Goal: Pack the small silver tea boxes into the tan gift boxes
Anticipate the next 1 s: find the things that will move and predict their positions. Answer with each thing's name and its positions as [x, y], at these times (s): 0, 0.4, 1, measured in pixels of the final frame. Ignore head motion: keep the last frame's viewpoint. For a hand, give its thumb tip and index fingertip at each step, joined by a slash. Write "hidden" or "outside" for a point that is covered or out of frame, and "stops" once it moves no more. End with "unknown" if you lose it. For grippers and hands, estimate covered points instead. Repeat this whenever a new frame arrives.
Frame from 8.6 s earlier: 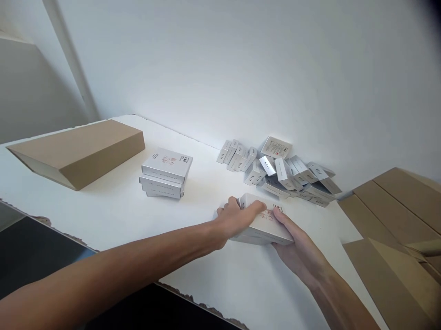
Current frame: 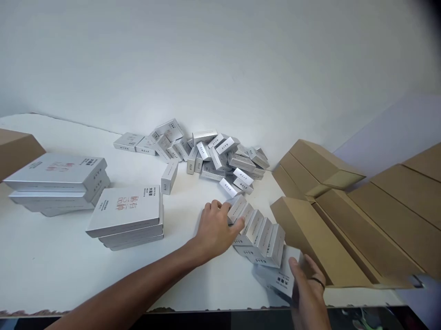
row of small silver tea boxes: [262, 240] [256, 238] [243, 262]
left hand: [245, 216]/[234, 207] [237, 224]/[228, 224] [201, 287]/[199, 247]
right hand: [287, 253]/[304, 254] [281, 239]/[281, 233] [255, 294]/[272, 274]

